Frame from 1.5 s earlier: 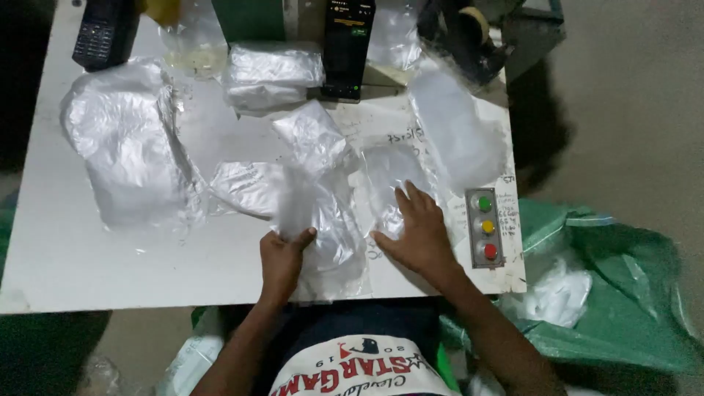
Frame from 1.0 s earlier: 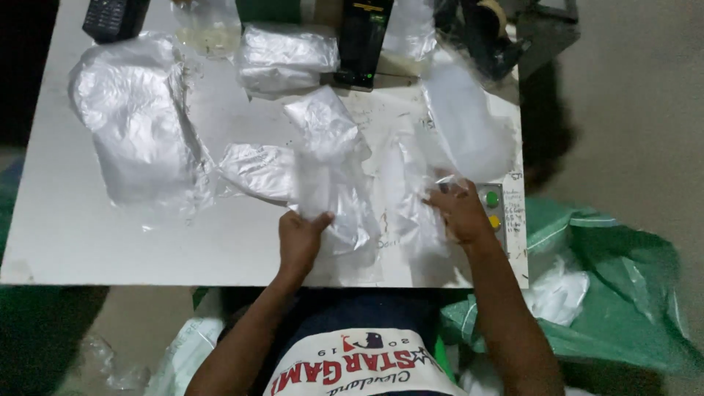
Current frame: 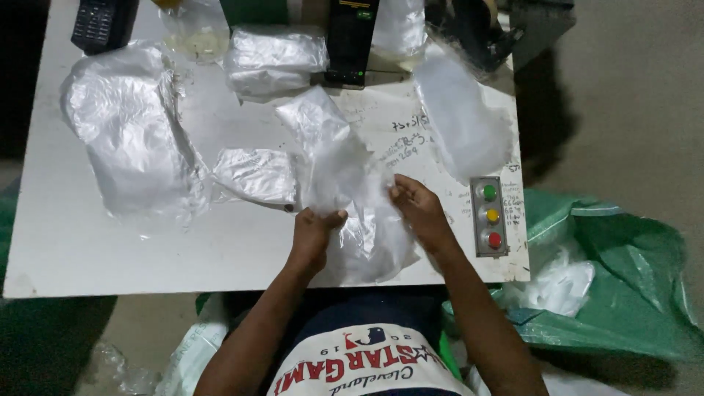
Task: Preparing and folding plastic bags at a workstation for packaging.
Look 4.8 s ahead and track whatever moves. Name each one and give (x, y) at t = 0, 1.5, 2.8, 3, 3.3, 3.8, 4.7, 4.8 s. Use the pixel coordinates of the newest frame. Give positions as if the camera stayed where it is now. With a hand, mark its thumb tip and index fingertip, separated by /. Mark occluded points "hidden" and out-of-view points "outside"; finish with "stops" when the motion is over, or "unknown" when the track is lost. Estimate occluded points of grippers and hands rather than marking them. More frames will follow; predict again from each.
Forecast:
bundle of clear plastic bags: (361, 225) (376, 215) (355, 228) (356, 230) (355, 233) (353, 232) (379, 230) (380, 222)
loose clear plastic bag: hidden hidden (452, 113) (450, 119) (468, 137) (354, 230) hidden hidden
left hand: (352, 209)/(341, 205) (364, 233)/(366, 237) (348, 205)/(344, 215) (346, 207)/(343, 215) (343, 208)/(340, 214) (343, 192)/(340, 202) (354, 248)/(355, 249) (354, 235)/(352, 216)
right hand: (393, 186)/(397, 178) (386, 234)/(394, 241) (446, 134)/(452, 125) (466, 123)/(461, 119) (488, 145)/(491, 138) (378, 215)/(374, 211) (401, 254)/(393, 243) (418, 256)/(417, 249)

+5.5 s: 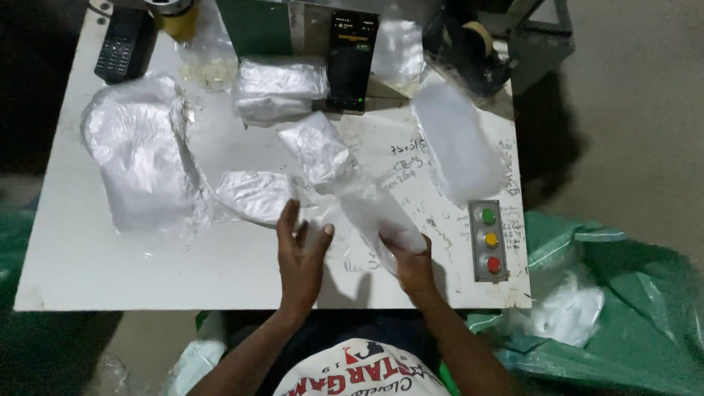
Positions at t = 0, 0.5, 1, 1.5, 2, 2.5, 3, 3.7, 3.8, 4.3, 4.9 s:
bundle of clear plastic bags: (380, 222) (379, 239) (351, 245) (376, 247) (378, 247) (386, 265) (490, 267) (423, 261) (441, 253) (445, 254) (437, 221)
thin transparent wrapper bag: hidden hidden hidden hidden hidden (161, 199) (416, 245) (405, 234) (426, 238) (433, 228) (437, 217)
left hand: (330, 218)/(290, 197) (375, 222)/(376, 213) (336, 226)/(335, 216) (362, 232)/(365, 218) (250, 220)/(231, 192) (181, 215)/(178, 212) (376, 212)/(382, 219) (400, 240)/(398, 235) (408, 242)/(397, 238) (399, 256)/(406, 244) (439, 256)/(436, 256)
right hand: (377, 243)/(390, 233) (374, 258)/(390, 234) (495, 268)/(509, 259) (375, 286)/(395, 221) (372, 244)/(367, 233) (385, 275)/(387, 250) (496, 267)/(496, 262) (430, 262)/(434, 239) (482, 266)/(462, 254) (447, 257)/(453, 240) (452, 277)/(441, 267)

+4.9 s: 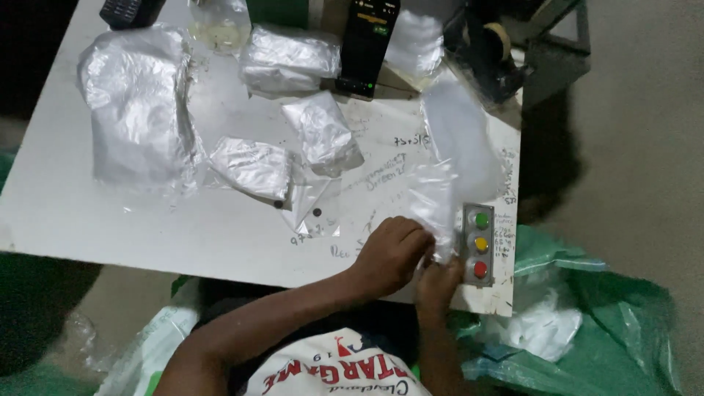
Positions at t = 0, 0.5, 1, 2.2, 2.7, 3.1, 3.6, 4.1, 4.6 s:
bundle of clear plastic bags: (433, 211) (366, 207) (357, 225) (354, 263) (355, 271) (357, 268) (356, 270) (356, 273) (336, 206)
left hand: (430, 244)/(427, 244) (396, 250)/(404, 233) (355, 232)/(359, 204) (352, 229)/(351, 220) (345, 238)/(347, 232) (353, 244)/(346, 247) (349, 239)/(347, 233) (345, 239)/(346, 241) (333, 210)/(327, 213)
right hand: (439, 270)/(429, 259) (399, 222)/(390, 224) (337, 204)/(355, 159) (370, 229)/(366, 225) (367, 237)/(373, 238) (374, 247)/(379, 256) (366, 246)/(361, 233) (365, 247)/(375, 243) (482, 122)/(477, 125)

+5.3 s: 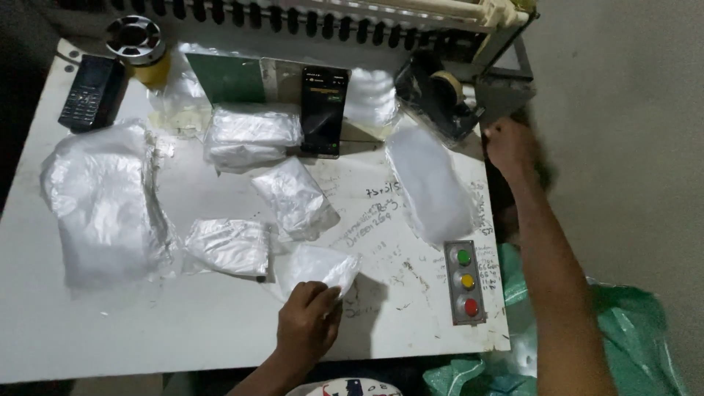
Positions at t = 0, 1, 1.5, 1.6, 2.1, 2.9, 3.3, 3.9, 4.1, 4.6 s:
bundle of clear plastic bags: (319, 273) (224, 233) stops
smooth stack of translucent plastic bags: (430, 185) (430, 185) (422, 182) (421, 189) (356, 281) (374, 268) (359, 266) (350, 306) (354, 300) (410, 283)
left hand: (336, 301)/(334, 289) (202, 251)/(155, 230) (293, 290)/(295, 285) (298, 284)/(301, 277) (362, 252)/(330, 254) (348, 285)/(346, 298) (345, 259)/(315, 231) (326, 292)/(316, 259) (137, 248)/(123, 253) (297, 283)/(301, 282)
right hand: (489, 130)/(489, 139) (446, 178)/(451, 167) (423, 193)/(451, 174) (421, 199)/(443, 185) (391, 254)/(387, 254) (397, 289)/(399, 275) (368, 292)/(360, 265) (359, 299)/(361, 294) (368, 295)/(383, 270) (395, 275)/(432, 273)

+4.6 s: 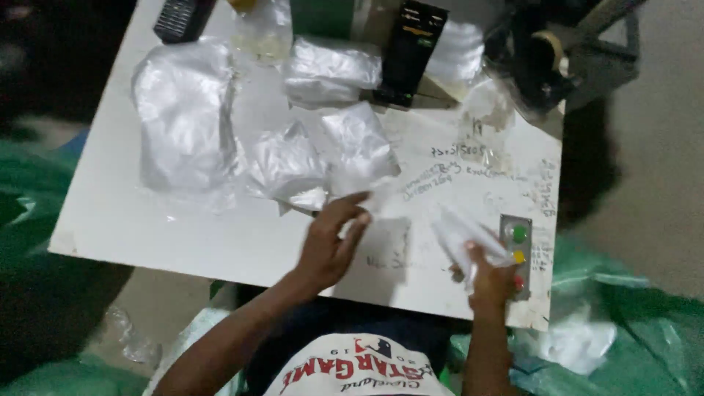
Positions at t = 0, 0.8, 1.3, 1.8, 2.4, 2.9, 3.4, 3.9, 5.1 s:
smooth stack of translucent plastic bags: (470, 242) (489, 262) (458, 253) (472, 234) (407, 223) (414, 243) (452, 257) (394, 276) (375, 233)
thin transparent wrapper bag: (368, 192) (424, 237) (442, 246) (468, 232) hidden hidden hidden hidden hidden
left hand: (366, 216)/(367, 218) (396, 230)/(395, 232) (427, 241)/(428, 235) (448, 231)/(450, 229) (439, 274)/(438, 264) (412, 257)/(411, 231) (442, 251)/(448, 253) (393, 250)/(394, 239) (369, 241)/(363, 243)
right hand: (448, 235)/(484, 241) (489, 264)/(499, 236) (470, 259)/(467, 236) (473, 246)/(483, 236) (441, 245)/(424, 254) (409, 221)/(424, 184) (452, 279)/(459, 245) (410, 248)/(405, 244) (559, 114)/(549, 117)

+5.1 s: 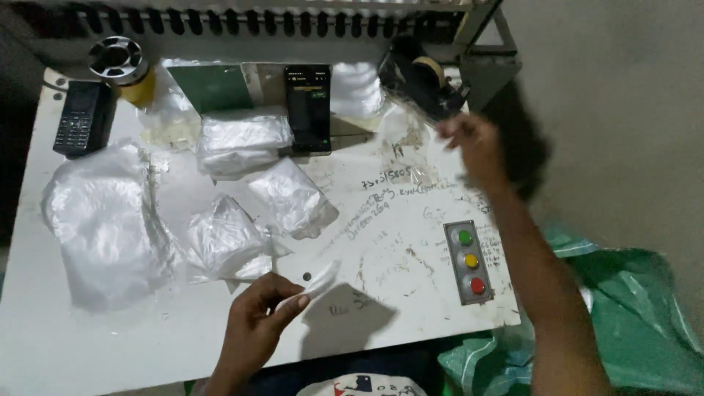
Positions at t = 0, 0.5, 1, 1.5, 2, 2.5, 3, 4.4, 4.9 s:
bundle of clear plastic bags: (228, 236) (228, 236) (228, 236) (228, 236) (215, 235) (298, 170) (520, 241) hidden hidden
smooth stack of translucent plastic bags: (313, 286) (310, 275) (323, 271) (307, 312) (202, 234) (290, 169) (520, 237) hidden hidden
folded packet of plastic bags: (293, 197) (293, 197) (293, 197) (293, 197) (293, 197) (293, 197) (293, 197) (367, 323) (362, 331)
left hand: (307, 297)/(303, 300) (317, 300)/(316, 293) (354, 287)/(353, 290) (284, 294)/(294, 288) (192, 268)/(200, 254) (252, 230)/(253, 218) (284, 231)/(284, 229) (349, 300)/(345, 299) (354, 311)/(348, 317)
right hand: (451, 125)/(444, 130) (465, 79)/(470, 87) (358, 278)/(361, 278) (314, 317)/(312, 277) (208, 246)/(202, 211) (292, 182)/(299, 160) (523, 258)/(530, 240) (359, 301)/(362, 291) (362, 312)/(365, 314)

